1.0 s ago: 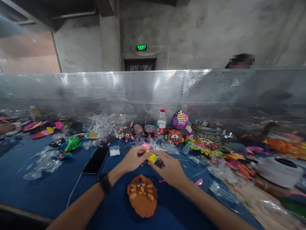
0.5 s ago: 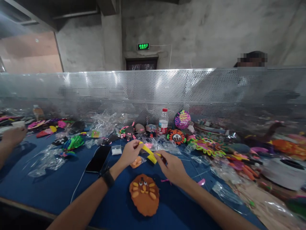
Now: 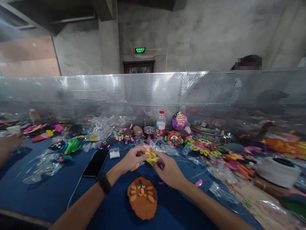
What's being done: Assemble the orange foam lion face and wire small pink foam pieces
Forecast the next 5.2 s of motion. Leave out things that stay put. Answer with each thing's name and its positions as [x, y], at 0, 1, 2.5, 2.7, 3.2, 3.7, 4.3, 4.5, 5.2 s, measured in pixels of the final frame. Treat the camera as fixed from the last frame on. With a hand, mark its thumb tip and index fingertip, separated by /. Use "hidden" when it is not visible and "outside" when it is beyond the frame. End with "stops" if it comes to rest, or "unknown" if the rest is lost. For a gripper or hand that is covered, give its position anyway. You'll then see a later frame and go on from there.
small yellow clay lump: [151, 155] [149, 157] [151, 158] [148, 155] [147, 156] [152, 158] [154, 158] [159, 169] [160, 165]
left hand: [151, 155]/[148, 155] [148, 152]/[149, 154] [151, 156]/[151, 159] [147, 149]/[146, 153] [148, 149]/[144, 152] [147, 150]/[147, 157] [140, 157]/[137, 155] [143, 160]/[137, 160] [143, 156]/[137, 159]
right hand: [153, 161]/[149, 152] [153, 157]/[151, 156] [152, 160]/[149, 156] [152, 158]/[150, 156] [154, 159]/[150, 158] [151, 161]/[152, 159] [153, 160]/[153, 162] [155, 156]/[157, 168] [157, 166]/[152, 162]

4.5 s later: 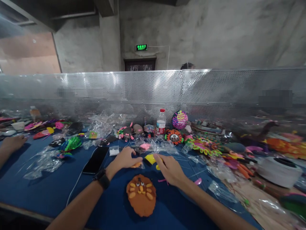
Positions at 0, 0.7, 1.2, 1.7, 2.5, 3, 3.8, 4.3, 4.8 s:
orange clay in clear packet: [137, 165] [137, 163] [137, 161] [137, 161] [138, 162] [138, 161] [139, 164] [143, 160] [142, 157]
left hand: [143, 158]/[136, 158] [143, 154]/[137, 157] [142, 150]/[137, 154] [142, 151]/[137, 155] [143, 152]/[138, 155] [143, 152]/[138, 155] [143, 154]/[140, 157] [147, 152]/[147, 153] [145, 148]/[144, 147]
right hand: [154, 154]/[156, 166] [156, 164]/[152, 160] [153, 161]/[154, 165] [154, 155]/[155, 168] [153, 161]/[153, 167] [153, 162]/[153, 168] [152, 165]/[152, 171] [151, 158]/[150, 160] [151, 159]/[150, 161]

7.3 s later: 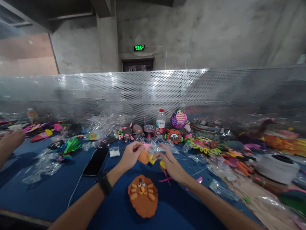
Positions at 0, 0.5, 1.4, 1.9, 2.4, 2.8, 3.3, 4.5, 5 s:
orange clay in clear packet: [144, 157] [145, 160] [155, 161] [152, 160] [151, 163] [148, 164] stops
left hand: [146, 146]/[144, 148] [147, 149]/[147, 151] [154, 159]/[156, 161] [152, 156]/[153, 158] [150, 157]/[151, 161] [151, 153]/[152, 158] [150, 153]/[150, 158] [152, 155]/[152, 160] [153, 156]/[153, 160]
right hand: [159, 154]/[158, 143] [152, 159]/[149, 154] [156, 150]/[156, 153] [154, 153]/[153, 157] [155, 151]/[156, 154] [153, 157]/[151, 159] [153, 161]/[150, 163] [152, 159]/[151, 164] [153, 157]/[152, 164]

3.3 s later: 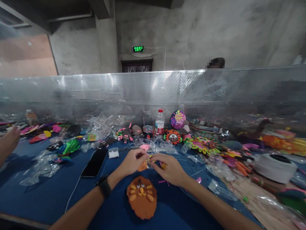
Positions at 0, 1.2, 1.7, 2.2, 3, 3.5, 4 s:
small yellow clay lump: [163, 165] [162, 165] hidden hidden hidden [158, 157] [152, 158]
left hand: [149, 154]/[149, 159] [151, 156]/[151, 161] [151, 157]/[152, 161] [150, 156]/[151, 160] [150, 154]/[149, 160] [143, 151]/[144, 149] [153, 157]/[154, 161]
right hand: [152, 162]/[149, 164] [151, 160]/[150, 165] [151, 158]/[151, 165] [152, 158]/[150, 162] [153, 158]/[151, 162] [155, 159]/[154, 146] [150, 164]/[147, 151]

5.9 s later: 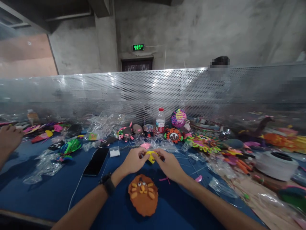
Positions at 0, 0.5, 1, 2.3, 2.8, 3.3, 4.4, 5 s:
small yellow clay lump: [151, 154] [153, 154] [154, 159] [154, 161] [151, 155] [150, 157] [151, 157] [150, 154]
left hand: [150, 154]/[150, 158] [155, 158]/[150, 158] [153, 154]/[151, 162] [154, 159]/[153, 162] [149, 151]/[149, 155] [154, 162]/[151, 156] [154, 159]/[152, 157] [152, 154]/[151, 158]
right hand: [153, 154]/[151, 154] [155, 155]/[148, 150] [150, 159]/[149, 160] [149, 163]/[151, 160] [154, 157]/[149, 153] [150, 166]/[144, 153] [153, 160]/[146, 152] [151, 157]/[148, 157]

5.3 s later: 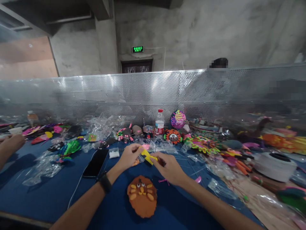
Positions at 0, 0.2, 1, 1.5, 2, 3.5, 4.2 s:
left hand: [145, 147]/[144, 150] [147, 149]/[145, 151] [152, 154]/[153, 158] [147, 149]/[145, 148] [154, 158]/[154, 157] [154, 159]/[152, 162] [144, 146]/[143, 150]
right hand: [152, 157]/[149, 159] [154, 156]/[149, 156] [150, 159]/[150, 161] [157, 152]/[154, 148] [150, 167]/[145, 151] [149, 165]/[148, 157] [156, 154]/[152, 151]

